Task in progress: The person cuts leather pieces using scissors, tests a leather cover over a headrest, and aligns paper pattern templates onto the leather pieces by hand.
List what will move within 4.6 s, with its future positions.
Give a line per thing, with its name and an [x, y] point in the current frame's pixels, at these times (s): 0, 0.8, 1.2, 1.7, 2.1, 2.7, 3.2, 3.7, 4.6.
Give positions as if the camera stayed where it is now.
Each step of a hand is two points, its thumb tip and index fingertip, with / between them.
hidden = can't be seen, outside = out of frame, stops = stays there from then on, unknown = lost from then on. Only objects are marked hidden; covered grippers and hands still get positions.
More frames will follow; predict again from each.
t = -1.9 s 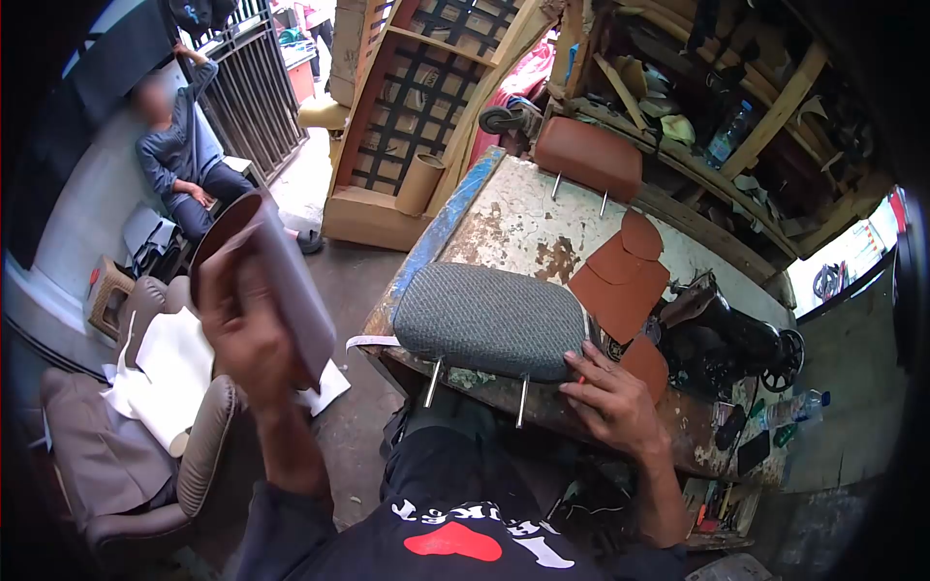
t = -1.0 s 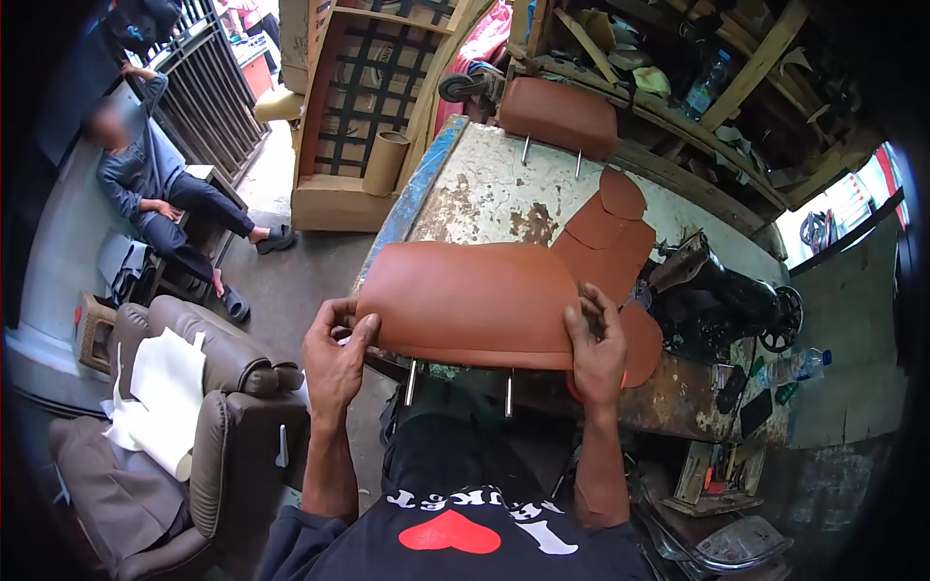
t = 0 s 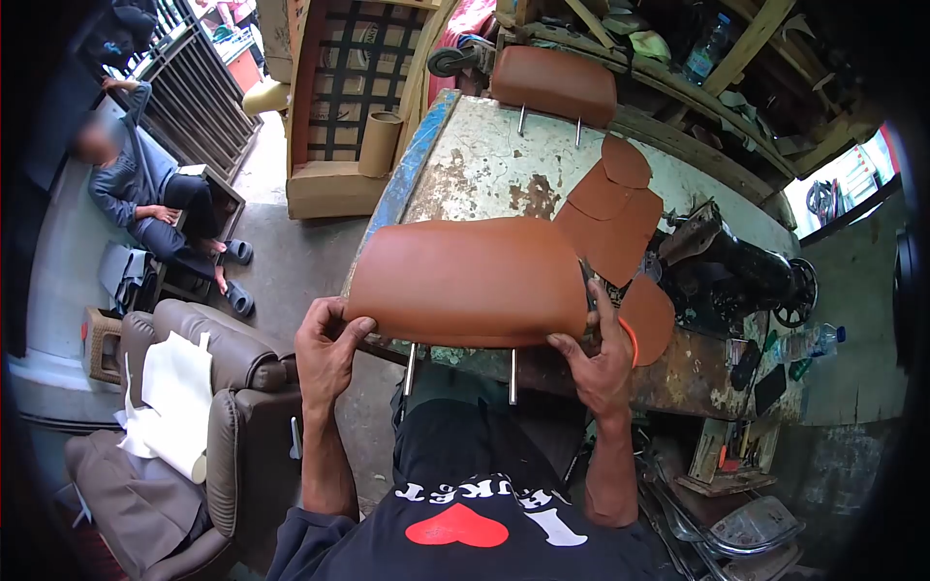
grey fabric headrest: [471, 295] [468, 289] [470, 287] [468, 311] [460, 350] [466, 356] [464, 388] [473, 361] [508, 230]
large brown leather cover panel: [468, 282] [465, 277] [469, 277] [463, 301] [447, 334] [461, 348] [421, 392] [429, 356] [483, 192]
left hand: [368, 322]/[356, 315] [469, 354]/[498, 276] [467, 342]/[500, 266] [470, 353]/[503, 299] [472, 384]/[491, 383] [467, 388]/[485, 400] [422, 382]/[405, 427] [404, 402]/[394, 358] [442, 214]/[510, 167]
right hand: [552, 339]/[589, 285] [523, 350]/[510, 292] [492, 231]/[484, 213] [458, 228]/[476, 248] [459, 292]/[474, 288] [472, 297]/[478, 292] [438, 344]/[444, 333] [434, 276]/[436, 282] [601, 344]/[614, 315]

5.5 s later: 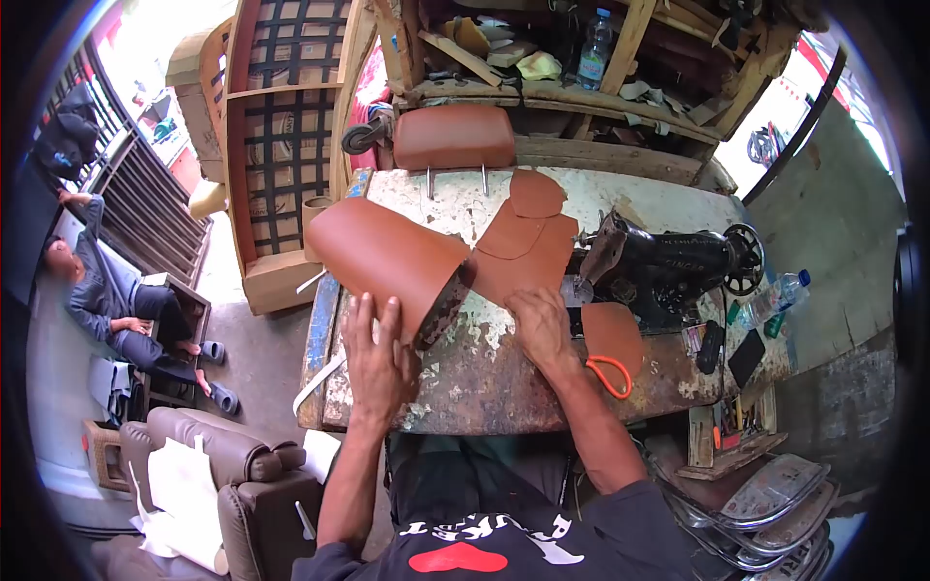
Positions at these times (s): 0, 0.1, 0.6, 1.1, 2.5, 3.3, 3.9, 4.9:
rectangular brown leather panel: [520, 269] [519, 270] [453, 398] [452, 388] [489, 430] [496, 407] [465, 385] [450, 389]
rounded leather piece with white backing: [612, 338] [612, 338] [612, 338] [612, 338] [537, 374] [573, 354] [637, 330] [637, 330]
rounded leather piece with white backing: [536, 193] [536, 193] [536, 193] [536, 193] [536, 193] [536, 193] [535, 195] [488, 373]
orange-handled scissors: [602, 369] [602, 369] [602, 369] [606, 378] [671, 370] stops
left hand: [403, 342]/[393, 301] [386, 330]/[378, 289] [469, 392]/[471, 362] [472, 398]/[474, 365] [512, 367]/[507, 355] [485, 346]/[482, 334] [451, 380]/[450, 352] [445, 362]/[457, 339]
right hand: [514, 311]/[513, 292] [511, 317]/[508, 301] [541, 404]/[545, 382] [606, 391]/[612, 369] [585, 355]/[560, 343] [608, 363]/[609, 350] [511, 216]/[529, 211] [530, 396]/[529, 383]

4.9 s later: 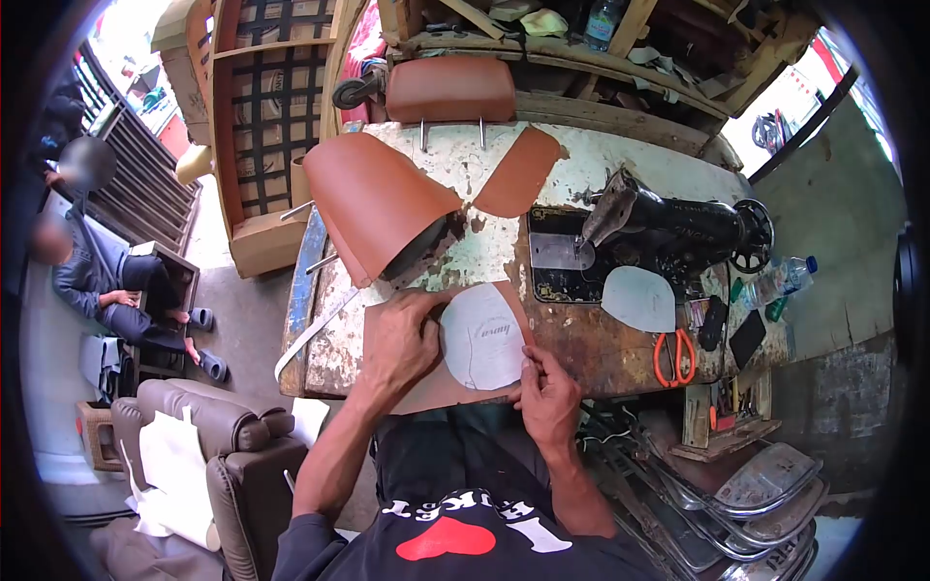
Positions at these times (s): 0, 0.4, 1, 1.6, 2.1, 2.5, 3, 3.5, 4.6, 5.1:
rectangular brown leather panel: [440, 353] [444, 344] [446, 341] [446, 341] [447, 340] [447, 340] [448, 340] [454, 333] [499, 282] [500, 280]
rounded leather piece with white backing: [481, 337] [495, 332] [502, 326] [503, 324] [504, 324] [504, 323] [504, 324] [512, 325] [563, 290] [565, 288]
left hand: [435, 324]/[448, 299] [484, 331]/[484, 305] [502, 331]/[500, 305] [509, 333]/[506, 305] [515, 333]/[513, 304] [517, 334]/[517, 303] [518, 335]/[517, 303] [525, 334]/[529, 300] [566, 304]/[581, 277] [567, 303]/[581, 262]
right hand: [526, 363]/[525, 349] [530, 363]/[527, 349] [530, 363]/[524, 350] [531, 361]/[524, 346] [530, 365]/[524, 350] [530, 366]/[525, 350] [540, 366]/[535, 352] [557, 377]/[555, 360] [583, 258]/[585, 252] [598, 271]/[600, 272]

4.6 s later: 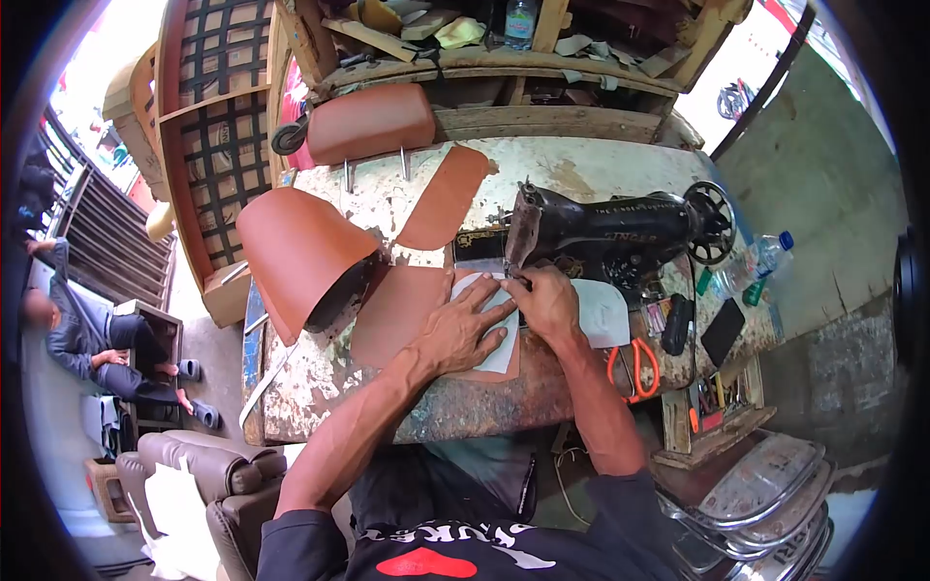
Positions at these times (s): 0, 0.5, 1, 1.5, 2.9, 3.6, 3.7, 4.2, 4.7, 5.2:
rectangular brown leather panel: [424, 320] [424, 319] [422, 314] [421, 310] [423, 310] [423, 308] [424, 308] [428, 305] [438, 300] [440, 298]
rounded leather piece with white backing: [485, 322] [484, 322] [481, 321] [482, 320] [482, 320] [481, 318] [482, 318] [483, 308] [485, 298] [485, 297]
left hand: [498, 333]/[512, 301] [499, 332]/[509, 287] [494, 333]/[508, 293] [494, 332]/[509, 294] [493, 330]/[508, 293] [491, 330]/[509, 291] [492, 329]/[509, 289] [499, 322]/[511, 284] [490, 356]/[500, 335] [486, 348]/[501, 336]
right hand: [513, 281]/[516, 273] [527, 294]/[532, 293] [596, 292]/[599, 287] [724, 188]/[732, 202] [538, 205]/[517, 200] [543, 207]/[522, 202] [542, 208]/[522, 203] [536, 214]/[523, 210] [507, 368]/[509, 349] [502, 383]/[506, 358]

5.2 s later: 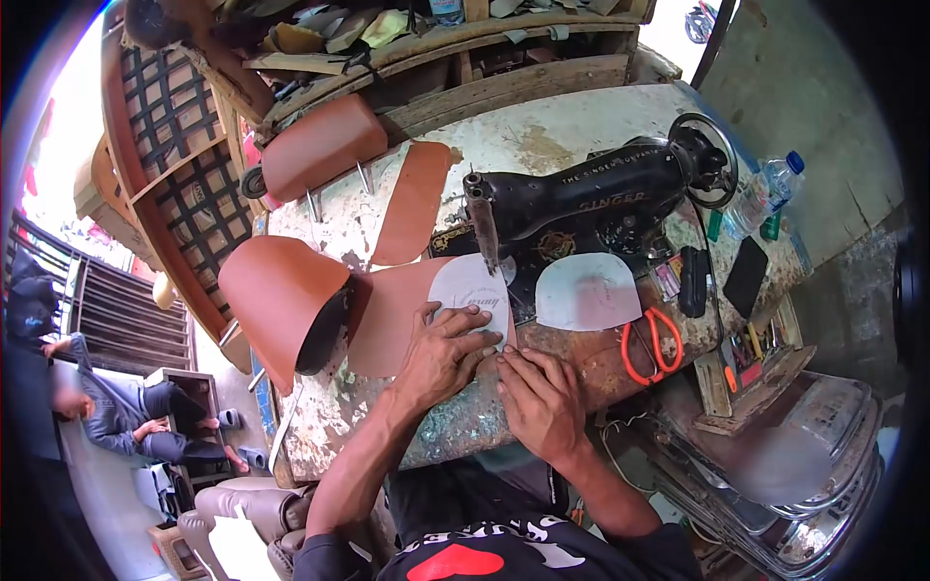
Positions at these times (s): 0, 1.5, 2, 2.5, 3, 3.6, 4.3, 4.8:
rectangular brown leather panel: [421, 315] [418, 295] [419, 288] [418, 286] [417, 285] [410, 280] [403, 267] [402, 262]
rounded leather piece with white backing: [469, 302] [466, 274] [463, 268] [463, 268] [462, 266] [454, 255] [448, 245] [444, 239]
left hand: [482, 355]/[496, 339] [491, 321]/[501, 306] [487, 309]/[497, 293] [489, 318]/[501, 300] [487, 326]/[500, 304] [480, 326]/[498, 295] [470, 310]/[487, 283] [469, 304]/[484, 277]
right hand: [505, 390]/[504, 364] [499, 372]/[501, 336] [494, 364]/[497, 326] [495, 366]/[497, 333] [493, 365]/[498, 336] [494, 363]/[498, 339] [512, 199]/[503, 197] [528, 191]/[496, 190]

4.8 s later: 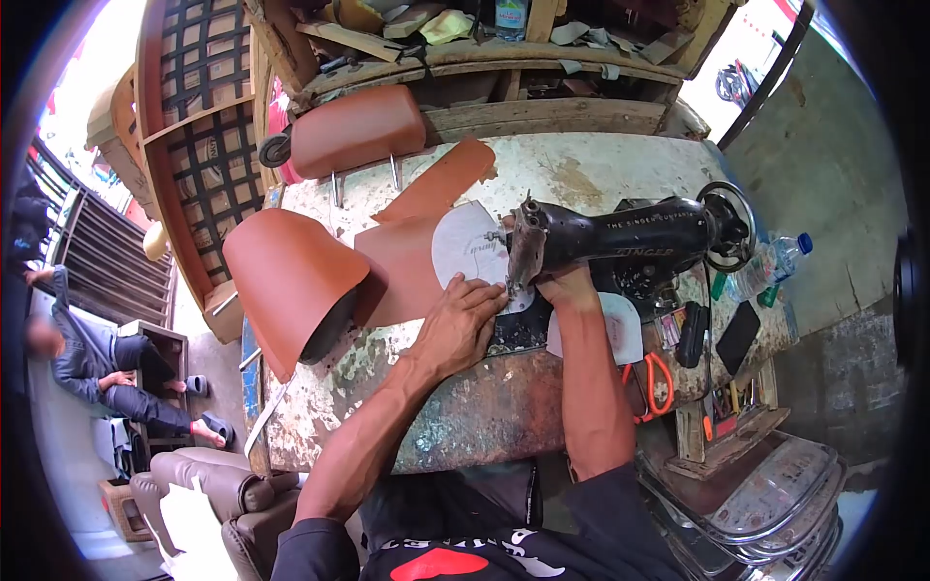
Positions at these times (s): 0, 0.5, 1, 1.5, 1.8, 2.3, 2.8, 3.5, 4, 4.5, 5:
rectangular brown leather panel: [426, 267] [425, 273] [397, 317] [393, 332] [370, 398] [359, 445] [409, 444] [410, 443] [387, 452] [374, 452] [371, 445]
rounded leather piece with white backing: [472, 253] [470, 257] [449, 278] [440, 293] [405, 346] [381, 395] [407, 408] [393, 412] [354, 422] [340, 422] [333, 415]
orange-handled scissors: [650, 373] [650, 373] [650, 373] [650, 373] [650, 373] [650, 373] [589, 413] [495, 422] [486, 459] [478, 436] [466, 430]
left hand: [485, 321]/[504, 297] [487, 327]/[505, 303] [492, 324]/[486, 304] [467, 312]/[476, 278] [443, 358]/[432, 319] [418, 400]/[400, 361] [414, 366]/[413, 358] [416, 380]/[415, 374] [360, 398]/[365, 388] [342, 402]/[346, 386] [335, 392]/[336, 377]
right hand: [558, 222]/[527, 214] [554, 224]/[526, 214] [564, 212]/[530, 203] [703, 253]/[705, 238] [731, 177]/[730, 172] [673, 338]/[675, 313] [569, 426]/[588, 390] [480, 456]/[492, 402] [475, 506]/[495, 443] [483, 479]/[483, 416] [472, 475]/[469, 410]

